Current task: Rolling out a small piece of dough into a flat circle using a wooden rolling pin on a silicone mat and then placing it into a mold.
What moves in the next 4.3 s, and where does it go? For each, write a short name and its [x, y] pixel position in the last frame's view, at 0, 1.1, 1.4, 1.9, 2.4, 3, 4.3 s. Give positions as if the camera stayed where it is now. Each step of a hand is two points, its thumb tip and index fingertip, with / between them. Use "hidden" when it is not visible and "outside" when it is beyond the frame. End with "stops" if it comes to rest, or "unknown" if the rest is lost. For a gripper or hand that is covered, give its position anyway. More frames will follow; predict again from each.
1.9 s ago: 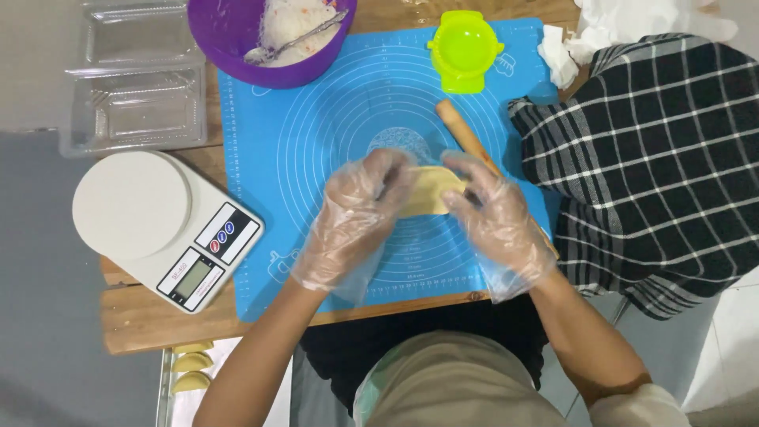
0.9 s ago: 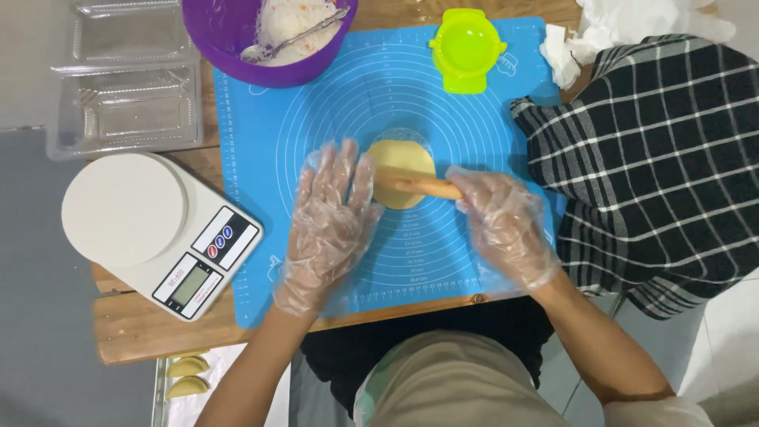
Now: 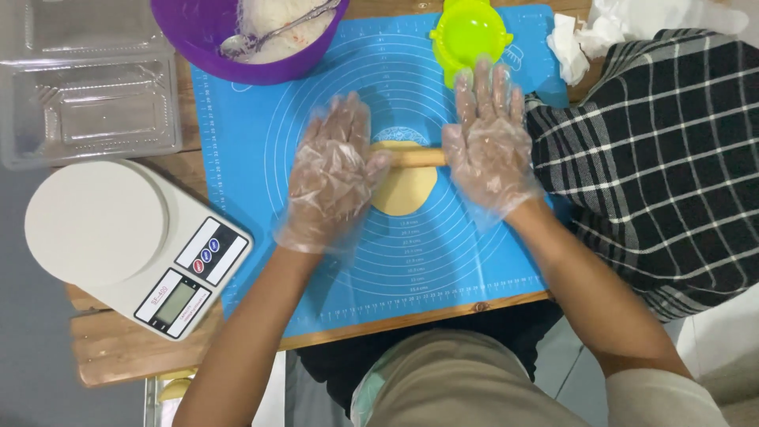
wooden rolling pin: [410, 157] [408, 209] [412, 172] [420, 201] [417, 215] [413, 227] [369, 229]
left hand: [386, 154]/[365, 103] [403, 260]/[375, 204] [389, 183]/[365, 135] [406, 258]/[380, 201] [408, 273]/[388, 215] [391, 278]/[380, 228] [363, 243]/[344, 184]
right hand: [449, 122]/[464, 69] [455, 231]/[473, 171] [451, 140]/[464, 99] [474, 190]/[478, 138] [474, 219]/[494, 158] [476, 242]/[472, 195] [420, 286]/[411, 247]

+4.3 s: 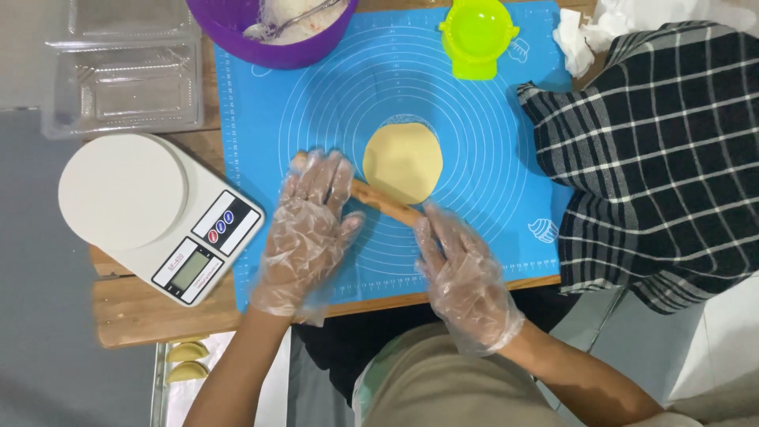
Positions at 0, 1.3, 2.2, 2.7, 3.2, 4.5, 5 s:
wooden rolling pin: [374, 199] [420, 175] [416, 193] [416, 143] [415, 126] [435, 159] [412, 162]
left hand: [368, 219]/[352, 162] [396, 231]/[376, 186] [380, 235]/[378, 193] [387, 128]/[368, 83] [387, 99]/[379, 62] [399, 173]/[414, 168] [425, 84]/[397, 35]
right hand: [421, 259]/[413, 220] [470, 180]/[475, 137] [462, 195]/[463, 161] [448, 115]/[457, 56] [450, 75]/[467, 18] [477, 187]/[478, 171] [436, 209]/[456, 161]

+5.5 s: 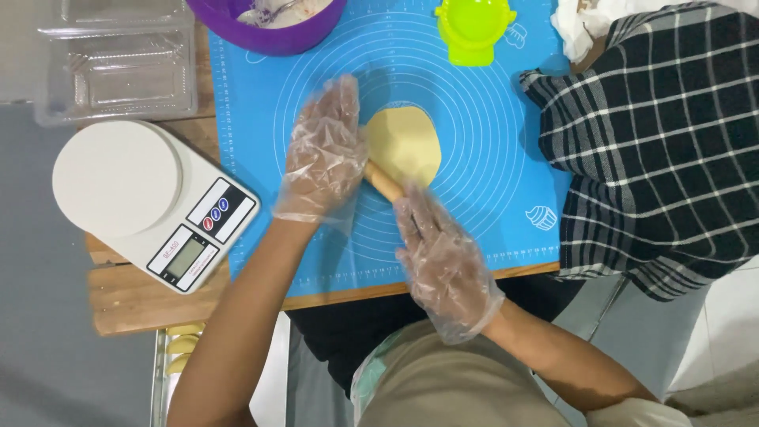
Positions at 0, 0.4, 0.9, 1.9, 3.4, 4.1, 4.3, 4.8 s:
wooden rolling pin: [377, 178] [366, 192] [417, 180] [429, 131] [412, 145] [408, 124] [418, 147] [441, 195]
left hand: [360, 128]/[349, 81] [343, 159]/[324, 112] [394, 187]/[385, 129] [408, 85]/[386, 31] [399, 158]/[373, 111] [380, 117]/[353, 68] [396, 168]/[364, 120] [416, 256]/[389, 203]
right hand: [402, 247]/[396, 203] [407, 240]/[385, 203] [448, 208]/[442, 164] [464, 101]/[469, 51] [429, 146]/[425, 89] [423, 104]/[429, 43] [439, 147]/[440, 88] [471, 232]/[471, 175]

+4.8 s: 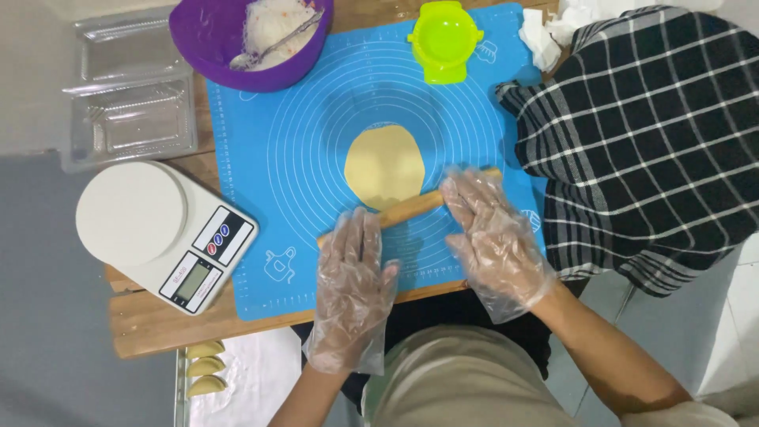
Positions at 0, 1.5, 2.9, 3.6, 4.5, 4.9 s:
wooden rolling pin: [409, 208] [494, 158] [401, 160] [397, 141] [396, 143] [396, 120]
flat round piece of yellow dough: [384, 168] [395, 182] [387, 155] stops
left hand: [400, 266]/[371, 218] [383, 163]/[376, 163] [374, 201]/[360, 148] [377, 152]/[366, 105] [372, 161]/[359, 113] [371, 118]/[361, 81]
right hand: [445, 240]/[441, 187] [429, 198]/[441, 165] [435, 175]/[424, 151] [425, 114]/[436, 66] [429, 122]/[439, 70] [416, 75]/[438, 21]

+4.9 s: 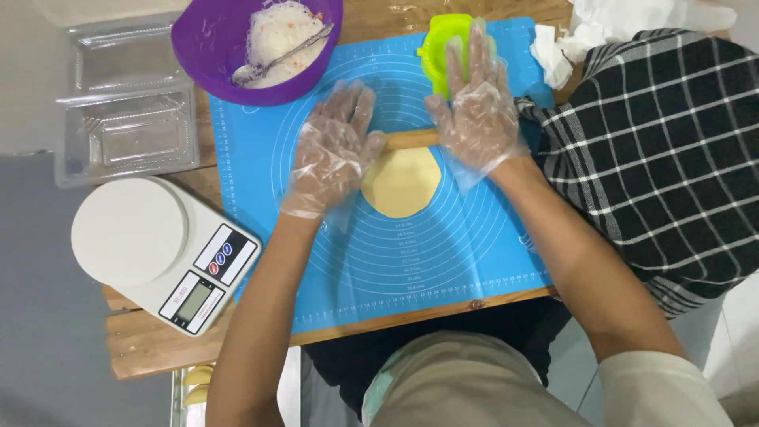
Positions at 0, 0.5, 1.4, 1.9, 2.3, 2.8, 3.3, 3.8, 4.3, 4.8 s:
wooden rolling pin: [408, 139] [402, 130] [401, 177] [395, 148] [395, 138] [398, 149] [398, 124] [394, 120] [397, 148] [408, 174]
left hand: [383, 136]/[372, 97] [365, 137]/[367, 130] [392, 194]/[373, 152] [318, 105]/[352, 88] [332, 93]/[341, 64] [386, 195]/[378, 143] [379, 126]/[376, 95] [357, 112]/[347, 142] [371, 154]/[353, 122] [377, 210]/[366, 173]
right hand: [431, 96]/[454, 40] [436, 143]/[435, 121] [416, 156]/[408, 116] [404, 110]/[421, 57] [407, 91]/[423, 42] [419, 169]/[415, 116] [412, 109]/[413, 60] [417, 124]/[421, 106] [429, 125]/[432, 87] [456, 156]/[447, 118]

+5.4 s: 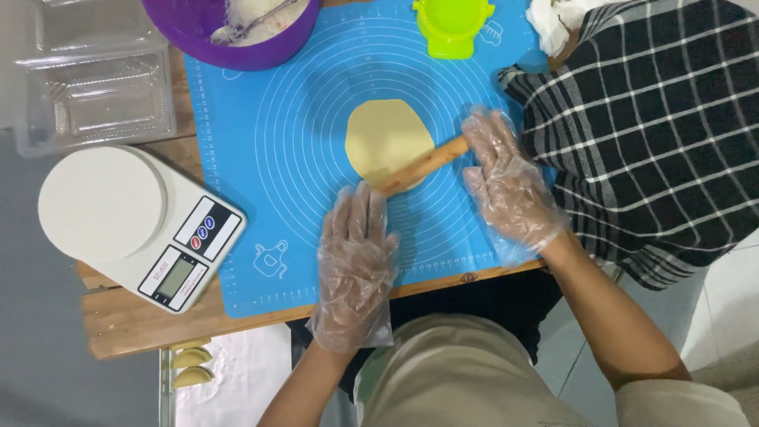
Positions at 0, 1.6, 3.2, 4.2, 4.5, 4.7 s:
wooden rolling pin: [410, 174] [388, 178] [409, 127] [415, 186] [412, 156] [410, 138]
left hand: [396, 237]/[378, 196] [321, 103]/[336, 73] [312, 74]/[347, 49] [402, 223]/[376, 169] [394, 168]/[364, 118] [385, 122]/[358, 82]
right hand: [470, 169]/[467, 124] [416, 224]/[416, 180] [448, 83]/[455, 31] [467, 180]/[472, 128] [451, 118]/[456, 74] [449, 85]/[453, 42]

